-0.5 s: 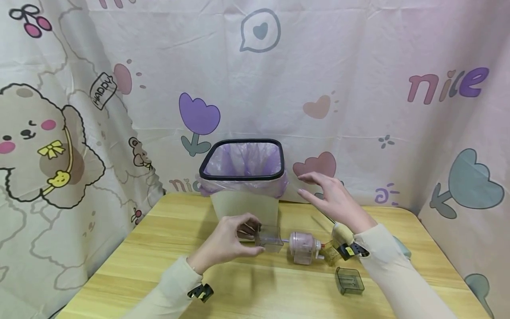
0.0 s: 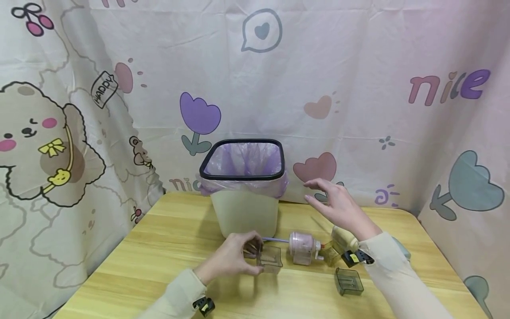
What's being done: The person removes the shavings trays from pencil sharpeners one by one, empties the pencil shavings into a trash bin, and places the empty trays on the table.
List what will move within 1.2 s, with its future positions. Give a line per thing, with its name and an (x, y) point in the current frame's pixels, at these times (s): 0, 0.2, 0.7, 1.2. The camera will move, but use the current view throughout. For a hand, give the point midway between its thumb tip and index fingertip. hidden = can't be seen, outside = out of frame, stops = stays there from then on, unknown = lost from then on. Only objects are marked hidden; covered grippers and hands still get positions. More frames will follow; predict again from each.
right hand: (301, 192) (302, 194) (306, 200) (307, 204)

